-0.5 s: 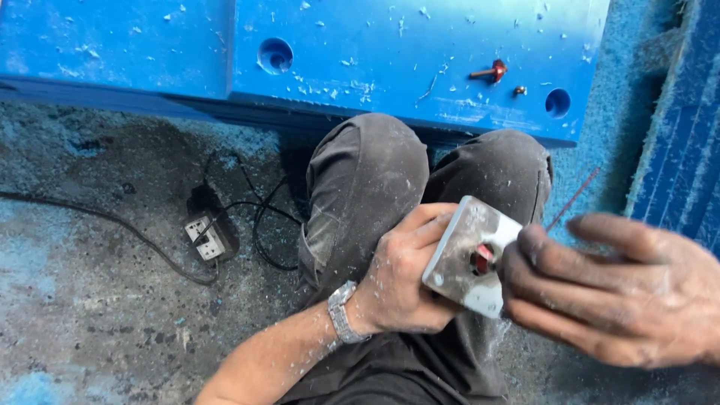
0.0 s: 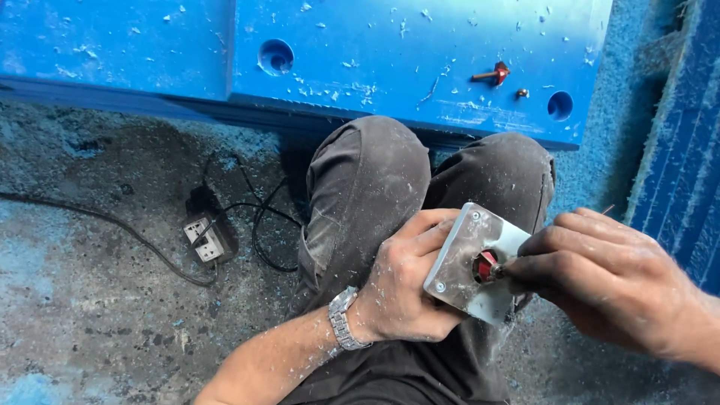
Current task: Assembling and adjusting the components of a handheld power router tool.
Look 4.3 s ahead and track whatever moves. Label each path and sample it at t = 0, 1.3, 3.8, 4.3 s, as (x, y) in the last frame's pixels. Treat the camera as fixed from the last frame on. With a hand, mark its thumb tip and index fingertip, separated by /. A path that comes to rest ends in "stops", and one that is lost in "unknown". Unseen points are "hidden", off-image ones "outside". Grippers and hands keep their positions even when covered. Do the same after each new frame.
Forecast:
handheld router with square metal base plate: (479, 264) (485, 267) (529, 228) (454, 256)
thin reddish hex key: (605, 211) hidden hidden (497, 276)
left hand: (465, 303)/(481, 252) (471, 301)/(490, 251) (468, 246)/(458, 196) (461, 321)/(454, 236)
right hand: (545, 292)/(520, 259) (521, 295)/(526, 265) unknown

